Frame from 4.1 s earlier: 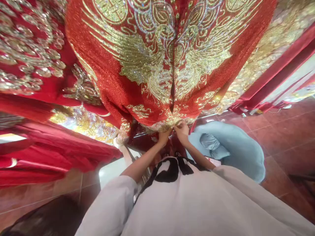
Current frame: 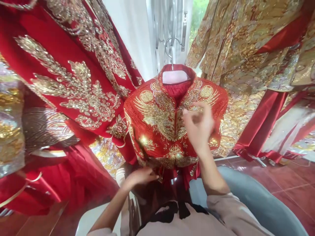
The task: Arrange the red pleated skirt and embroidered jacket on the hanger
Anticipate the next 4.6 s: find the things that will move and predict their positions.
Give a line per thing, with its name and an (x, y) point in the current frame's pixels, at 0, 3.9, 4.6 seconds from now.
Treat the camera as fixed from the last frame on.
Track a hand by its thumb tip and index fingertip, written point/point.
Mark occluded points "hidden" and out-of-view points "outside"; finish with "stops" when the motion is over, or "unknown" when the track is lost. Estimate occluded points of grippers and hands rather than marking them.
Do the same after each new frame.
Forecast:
right hand: (184, 115)/(190, 109) (170, 123)/(173, 130) (183, 130)/(180, 129)

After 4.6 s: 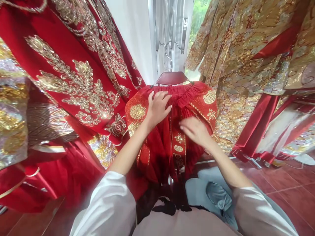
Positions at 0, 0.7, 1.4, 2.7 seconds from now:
left hand: (170, 106)/(172, 100) (166, 104)/(170, 104) (170, 141)/(166, 140) (166, 126)/(164, 130)
right hand: (181, 128)/(178, 128) (167, 118)/(169, 123) (177, 126)/(174, 121) (171, 150)/(172, 156)

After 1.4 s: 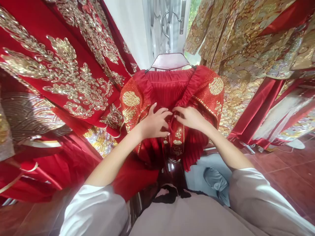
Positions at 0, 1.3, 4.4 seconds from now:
red pleated skirt: (172, 118) (172, 118) (168, 139)
left hand: (169, 132)/(165, 131) (165, 116)/(163, 120) (121, 89)/(119, 88)
right hand: (176, 116)/(173, 111) (170, 141)/(171, 146) (225, 75)/(228, 84)

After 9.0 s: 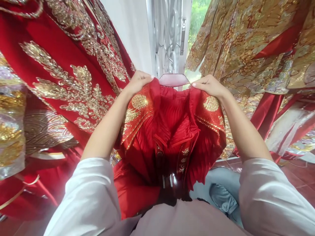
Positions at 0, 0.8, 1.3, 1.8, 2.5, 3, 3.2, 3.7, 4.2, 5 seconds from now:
red pleated skirt: (171, 134) (173, 136) (172, 135) (172, 133) (173, 128) stops
left hand: (154, 79)/(149, 85) (143, 87)/(133, 96) (145, 81)/(144, 94) unknown
right hand: (190, 85)/(193, 91) (196, 90)/(193, 88) (194, 83)/(197, 92) (207, 88)/(207, 91) (176, 138)/(182, 145) (182, 138)/(186, 147) (189, 146)/(189, 145) (175, 165)/(175, 167) (174, 155)/(174, 158) (174, 154)/(179, 152)

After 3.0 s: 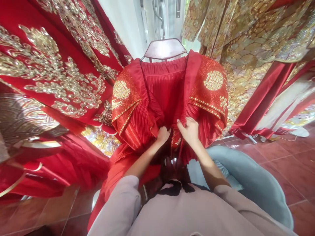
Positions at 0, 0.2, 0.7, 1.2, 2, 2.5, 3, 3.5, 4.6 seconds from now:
right hand: (179, 119)/(183, 128) (186, 126)/(186, 125) (173, 146)/(173, 148) (172, 137)/(171, 140) (171, 136)/(176, 133) (171, 123)/(178, 123) (167, 120)/(173, 120) (169, 136)/(172, 138) (164, 132)/(169, 132)

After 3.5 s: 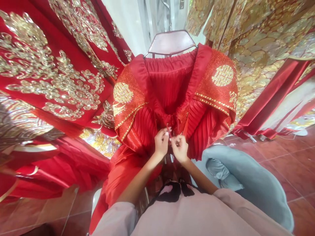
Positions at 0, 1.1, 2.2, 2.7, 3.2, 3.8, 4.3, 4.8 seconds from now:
red pleated skirt: (172, 113) (170, 113) (170, 114) (173, 119) (172, 115) (174, 114) (175, 114) (177, 119)
left hand: (168, 132)/(171, 132) (168, 131)/(170, 133) (173, 132)/(171, 138) (158, 95)/(155, 103) (141, 91)/(132, 81) (176, 100)/(174, 101) (171, 105)/(171, 106) (178, 91)/(177, 86)
right hand: (172, 138)/(175, 140) (168, 135)/(172, 134) (172, 131)/(176, 121) (220, 77)/(223, 89) (215, 81)/(213, 69) (191, 89)/(185, 91) (186, 95)/(181, 91) (187, 85)/(181, 91)

